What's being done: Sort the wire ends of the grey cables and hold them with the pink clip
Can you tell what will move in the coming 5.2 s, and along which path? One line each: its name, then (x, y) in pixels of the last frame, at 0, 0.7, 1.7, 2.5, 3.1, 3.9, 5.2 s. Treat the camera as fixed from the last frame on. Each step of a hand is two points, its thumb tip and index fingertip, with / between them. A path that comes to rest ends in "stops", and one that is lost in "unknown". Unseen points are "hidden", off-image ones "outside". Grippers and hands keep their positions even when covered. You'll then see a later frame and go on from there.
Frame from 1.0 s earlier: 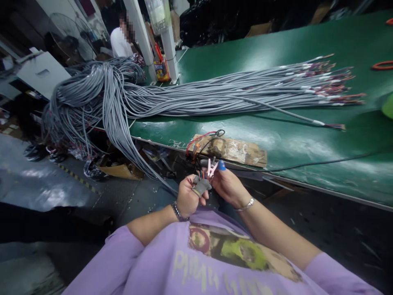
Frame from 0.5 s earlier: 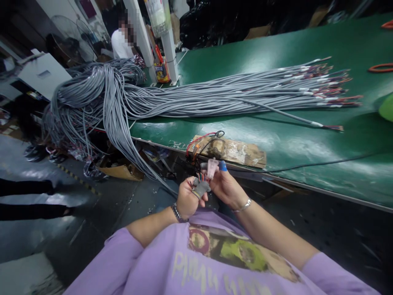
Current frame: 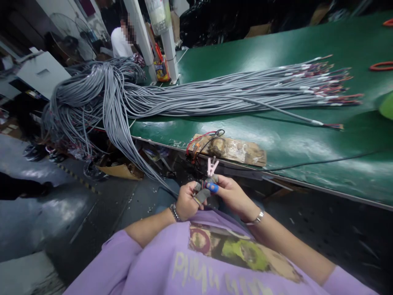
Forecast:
grey cable with coloured wire ends: (166, 185) (165, 185) (167, 183) (165, 179) (166, 181) (164, 188) (160, 204)
left hand: (213, 190)/(204, 197) (204, 180)/(198, 190) (210, 181)/(201, 191) (204, 179)/(202, 182) (206, 181)/(204, 187) (202, 179)/(208, 184) (225, 220)/(211, 214)
right hand: (206, 185)/(208, 188) (206, 182)/(212, 188) (213, 154)/(207, 162) (214, 158)/(206, 164) (214, 156)/(208, 163) (217, 177)/(215, 179) (209, 207)/(214, 208)

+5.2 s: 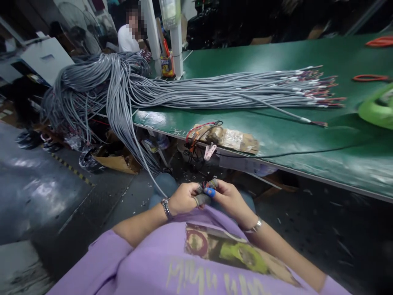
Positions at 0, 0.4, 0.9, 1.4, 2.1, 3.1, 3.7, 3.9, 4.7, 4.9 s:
grey cable with coloured wire ends: (157, 185) (157, 184) (156, 178) (157, 177) (159, 177) (158, 178) (158, 178) (158, 178) (157, 173) (157, 173)
left hand: (217, 200)/(204, 197) (207, 185)/(199, 189) (202, 175)/(196, 180) (201, 172)/(198, 179) (205, 176)/(198, 187) (205, 177)/(196, 185) (201, 175)/(194, 183) (199, 174)/(193, 180) (198, 169)/(193, 176) (199, 169)/(193, 177)
right hand: (204, 188)/(207, 191) (205, 185)/(206, 189) (203, 176)/(207, 183) (202, 177)/(205, 184) (202, 173)/(204, 179) (205, 171)/(205, 177) (201, 174)/(203, 180) (201, 175)/(203, 182) (208, 175)/(206, 183) (208, 173)/(205, 173)

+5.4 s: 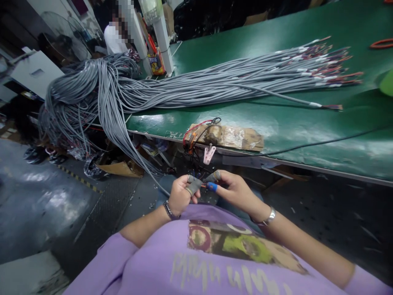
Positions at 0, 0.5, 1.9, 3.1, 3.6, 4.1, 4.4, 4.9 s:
grey cable with coloured wire ends: (158, 184) (159, 185) (156, 173) (156, 175) (158, 179) stops
left hand: (205, 180)/(198, 187) (204, 183)/(198, 189) (209, 174)/(203, 180) (215, 172)/(205, 178) (214, 178)/(204, 184) (208, 171)/(201, 177) (209, 170)/(202, 177) (206, 173)/(200, 180)
right hand: (206, 183)/(209, 185) (206, 182)/(207, 184) (212, 147)/(201, 156) (209, 147)/(204, 155) (210, 146)/(204, 157) (207, 148)/(202, 155) (206, 146)/(204, 153) (211, 151)/(202, 156)

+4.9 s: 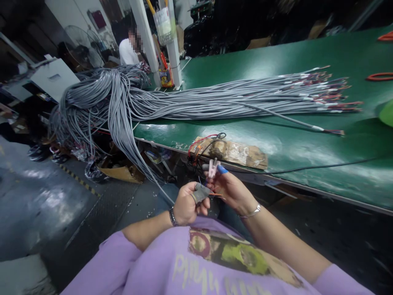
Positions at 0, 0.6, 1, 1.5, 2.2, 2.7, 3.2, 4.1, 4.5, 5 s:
left hand: (210, 187)/(203, 193) (212, 183)/(205, 189) (210, 185)/(202, 191) (218, 198)/(209, 201) (208, 190)/(205, 197) (207, 187)/(201, 193) (213, 182)/(206, 189) (211, 183)/(204, 189) (210, 181)/(203, 187) (208, 185)/(202, 193)
right hand: (216, 165)/(206, 169) (214, 162)/(209, 168) (222, 169)/(210, 176) (209, 193)/(212, 194) (207, 186)/(212, 192) (220, 174)/(215, 184) (219, 164)/(211, 175) (215, 161)/(211, 168) (214, 160)/(207, 167) (223, 170)/(208, 179)

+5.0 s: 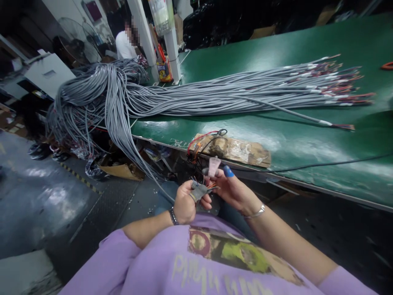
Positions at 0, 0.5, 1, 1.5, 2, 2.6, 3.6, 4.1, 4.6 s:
left hand: (208, 185)/(202, 191) (225, 207)/(215, 206) (221, 197)/(212, 201) (213, 192)/(206, 197) (205, 185)/(200, 190) (212, 192)/(205, 195) (205, 186)/(198, 190) stops
right hand: (223, 168)/(208, 177) (202, 196)/(210, 201) (210, 188)/(213, 193) (207, 188)/(210, 191) (205, 185)/(209, 187) (204, 186)/(209, 191) (202, 186)/(207, 188) (201, 185)/(208, 189) (218, 168)/(214, 177)

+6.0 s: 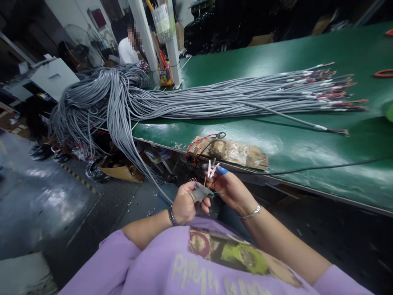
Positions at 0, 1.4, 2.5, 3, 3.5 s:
right hand: (217, 165)/(209, 171) (213, 163)/(207, 168) (214, 178)/(206, 184) (204, 189)/(207, 192) (207, 188)/(208, 193)

